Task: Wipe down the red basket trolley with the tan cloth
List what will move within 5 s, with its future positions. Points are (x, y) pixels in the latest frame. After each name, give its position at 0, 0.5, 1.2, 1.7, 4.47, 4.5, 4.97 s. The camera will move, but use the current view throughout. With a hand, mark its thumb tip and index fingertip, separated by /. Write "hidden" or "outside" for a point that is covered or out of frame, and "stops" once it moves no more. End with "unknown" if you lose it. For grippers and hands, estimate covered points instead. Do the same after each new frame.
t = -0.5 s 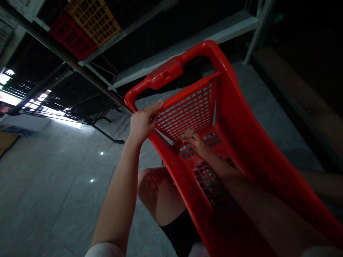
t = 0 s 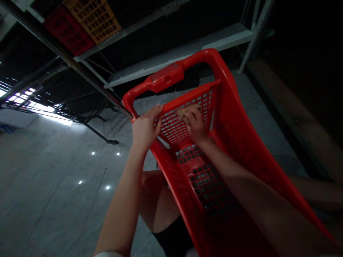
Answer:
red basket trolley: (198, 153) (198, 152) (200, 151) (197, 148) (206, 147) (206, 147) (203, 143)
tan cloth: (185, 113) (191, 117) (198, 125) (201, 131) (185, 148) (185, 148) (210, 137)
left hand: (159, 118)/(165, 107) (160, 118)/(167, 105) (190, 99)/(198, 88) (189, 98)/(199, 88) (181, 166)/(176, 176) (181, 166)/(176, 176) (196, 187)/(186, 190)
right hand: (187, 119)/(181, 115) (195, 118)/(192, 112) (199, 129)/(194, 125) (203, 137)/(197, 132) (189, 149)/(188, 144) (189, 149)/(188, 144) (212, 141)/(209, 138)

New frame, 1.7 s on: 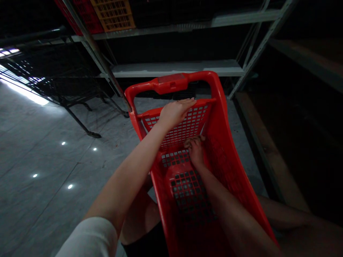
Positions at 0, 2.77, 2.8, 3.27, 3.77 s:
red basket trolley: (185, 157) (192, 164) (192, 164) (189, 162) (189, 161)
tan cloth: (190, 142) (172, 155) (172, 155) (197, 149) (204, 165)
left hand: (188, 109)/(198, 102) (169, 171)/(162, 181) (169, 171)/(161, 181) (180, 194)/(168, 196) (179, 191)/(167, 199)
right hand: (191, 147)/(187, 142) (176, 157)/(175, 152) (176, 157)/(175, 152) (198, 154)/(196, 150) (194, 167)/(195, 163)

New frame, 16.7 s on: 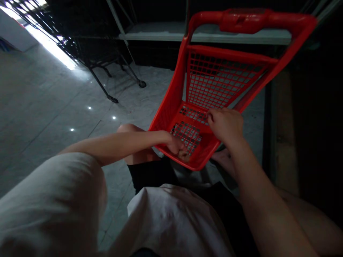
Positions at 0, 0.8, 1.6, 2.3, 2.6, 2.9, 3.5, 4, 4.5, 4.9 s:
red basket trolley: (212, 100) (213, 105) (220, 107) (230, 102) (223, 97) (228, 95) (219, 82) (218, 72) (225, 72) (222, 74)
tan cloth: (184, 153) (181, 87) (192, 84) (194, 85) (194, 91) (193, 97) (191, 108) (193, 104) (195, 99) (202, 106)
left hand: (184, 154)/(185, 151) (179, 87)/(180, 86) (190, 81)/(191, 80) (195, 95)/(200, 80) (197, 71)/(201, 59) (193, 105)/(201, 93) (190, 107)/(191, 98) (185, 83)/(189, 69) (208, 106)/(213, 93) (203, 111)/(210, 106)

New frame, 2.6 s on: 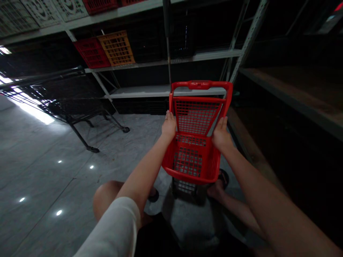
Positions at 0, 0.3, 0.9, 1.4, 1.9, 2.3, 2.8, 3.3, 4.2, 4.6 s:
red basket trolley: (196, 137) (198, 136) (188, 128) (186, 120) (190, 121) (189, 122) (189, 123) (184, 124) (178, 124) (176, 123)
tan cloth: (171, 137) (172, 142) (173, 151) (173, 147) (174, 143) (181, 148) (202, 151) (196, 146) (189, 160) (195, 124)
left hand: (170, 121)/(172, 113) (174, 148)/(178, 137) (172, 151)/(171, 142) (164, 130)/(164, 120) (186, 147)/(187, 137) (183, 152)/(188, 146) (201, 153)/(201, 150) (191, 141)/(196, 145) (176, 152)/(171, 158) (175, 154)/(171, 162)
right hand: (215, 135)/(221, 117) (219, 131)/(222, 113) (206, 145)/(215, 131) (198, 140)/(205, 124) (208, 139)/(214, 126) (203, 141)/(211, 127) (208, 137)/(211, 129) (198, 153)/(199, 141) (184, 156)/(184, 154) (188, 120)/(190, 123)

